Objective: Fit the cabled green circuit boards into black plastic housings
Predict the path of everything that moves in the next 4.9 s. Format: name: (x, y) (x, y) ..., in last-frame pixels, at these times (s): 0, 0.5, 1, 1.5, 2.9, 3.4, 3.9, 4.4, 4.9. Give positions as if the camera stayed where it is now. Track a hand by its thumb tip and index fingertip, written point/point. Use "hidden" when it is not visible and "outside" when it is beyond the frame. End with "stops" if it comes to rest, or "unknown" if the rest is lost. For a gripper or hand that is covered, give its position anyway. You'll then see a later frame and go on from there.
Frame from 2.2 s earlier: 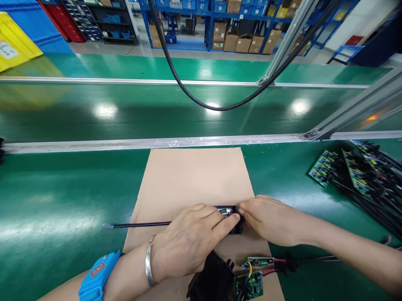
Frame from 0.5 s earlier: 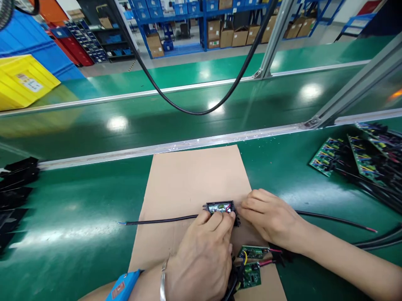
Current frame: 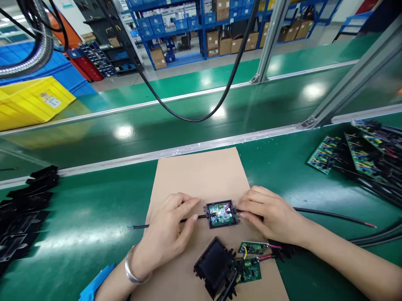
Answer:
black housing with cabled circuit board: (221, 214) (213, 214) (218, 209) (197, 127) (137, 152) stops
cabled green circuit board: (254, 248) (254, 248) (254, 248) (254, 248) (207, 229) (215, 247) (211, 246) (213, 250) (214, 248)
black plastic housing: (215, 265) (215, 265) (215, 265) (215, 265) (218, 262) (211, 257) (210, 253) (211, 254) (213, 253)
left hand: (196, 217)/(205, 202) (201, 218)/(205, 216) (182, 225)/(185, 217) (165, 140)/(167, 140) (217, 235)/(216, 238) (188, 263)/(191, 265) (191, 257)/(201, 247) (193, 253)/(202, 254) (193, 259)/(201, 246)
right hand: (245, 212)/(237, 211) (213, 223)/(217, 208) (251, 219)/(251, 201) (240, 118)/(239, 118) unknown

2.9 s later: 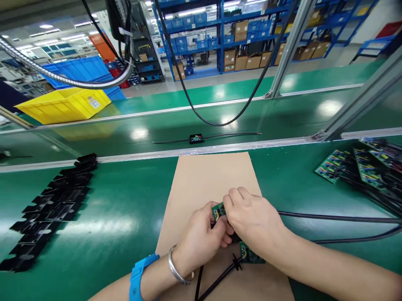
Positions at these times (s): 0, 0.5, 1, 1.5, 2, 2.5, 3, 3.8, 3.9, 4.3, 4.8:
cabled green circuit board: (220, 212) (225, 230) (222, 231) (223, 233) (224, 232) (226, 230) (228, 228) (231, 229) (231, 229) (233, 231) (231, 226)
black plastic housing: (230, 234) (223, 235) (221, 234) (222, 233) (224, 233) (224, 239) (228, 230) (232, 228) (232, 228) (234, 229) (231, 226)
left hand: (230, 215)/(228, 219) (203, 237)/(205, 240) (204, 235)/(213, 228) (207, 231)/(215, 233) (207, 235)/(213, 229) (205, 230)/(212, 233) (224, 258)/(232, 240) (222, 249)/(229, 244) (223, 251)/(228, 244) (227, 254)/(229, 244) (228, 250)/(237, 230)

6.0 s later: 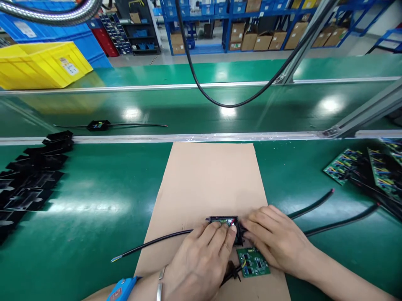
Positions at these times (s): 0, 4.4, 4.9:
cabled green circuit board: (226, 227) hidden (51, 156)
black plastic housing: (228, 229) hidden (51, 156)
black plastic housing: hidden outside (183, 180)
left hand: (228, 256)/(236, 228) outside (180, 241)/(165, 207)

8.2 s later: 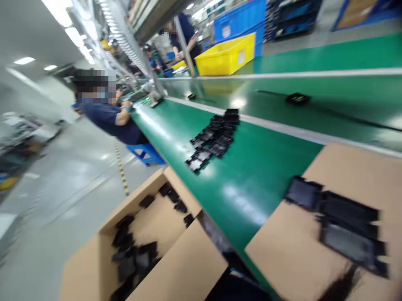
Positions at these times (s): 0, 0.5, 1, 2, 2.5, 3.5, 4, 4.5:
cabled green circuit board: hidden hidden outside outside outside outside (342, 293) (329, 296)
black plastic housing: (352, 244) (352, 244) (330, 229) (376, 277) outside outside outside (359, 300)
black plastic housing: (349, 212) (349, 212) (349, 212) (377, 238) outside outside stops
black plastic housing: (304, 193) (304, 193) (304, 193) (391, 205) outside outside stops

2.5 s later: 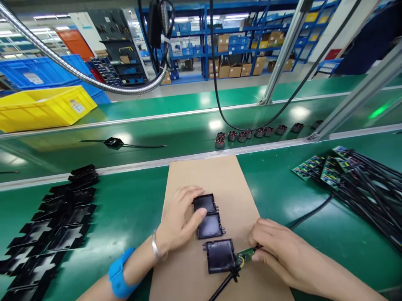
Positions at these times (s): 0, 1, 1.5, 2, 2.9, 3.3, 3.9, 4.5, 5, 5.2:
cabled green circuit board: (247, 255) (224, 259) (221, 259) (221, 270) (220, 261) (220, 264) (219, 263) (217, 259) (217, 262) (220, 260)
black plastic housing: (220, 255) (218, 256) (218, 256) (217, 263) (217, 256) (216, 259) (218, 258) (219, 256) (218, 258) (214, 266)
black plastic housing: (210, 226) (207, 217) stops
left hand: (208, 217)/(212, 198) (200, 266)/(205, 263) (200, 263)/(208, 259) (221, 282)/(214, 259) (213, 273)/(216, 252) (215, 276)/(215, 252) (215, 276)/(213, 251) (201, 264)/(206, 272) (198, 264)/(208, 264) (200, 257)/(207, 262)
right hand: (256, 249)/(255, 256) (233, 259)/(230, 256) (235, 255)/(226, 260) (227, 255)/(226, 259) (231, 253)/(226, 258) (225, 250)/(224, 256) (225, 251)/(223, 255) (224, 249)/(229, 258) (218, 245)/(214, 240) (213, 243)/(208, 243)

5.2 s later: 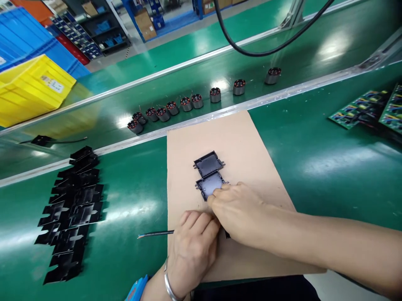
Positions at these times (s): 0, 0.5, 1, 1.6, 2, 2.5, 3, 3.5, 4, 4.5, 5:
cabled green circuit board: (233, 224) (239, 221) (242, 219) (242, 219) (240, 216) (237, 215) (238, 217) (239, 221) (237, 221) (211, 195) (204, 96)
black plastic housing: (227, 233) (239, 222) (242, 220) (243, 221) (241, 219) (238, 218) (239, 219) (239, 221) (237, 221) (211, 195) (204, 96)
left hand: (211, 226)/(219, 228) (225, 240)/(232, 228) (233, 237)/(245, 226) (238, 239)/(246, 228) (242, 240)/(252, 219) (238, 243)/(254, 220) (237, 248)/(252, 214) (212, 234)/(208, 203) (209, 227)/(211, 203) (179, 194)/(189, 193) (184, 101)/(179, 92)
right hand: (224, 211)/(219, 212) (262, 215)/(258, 211) (272, 216)/(267, 227) (269, 211)/(263, 223) (265, 217)/(261, 224) (269, 219)/(254, 214) (269, 216)/(253, 215) (257, 234)/(246, 204) (253, 230)/(242, 204) unknown

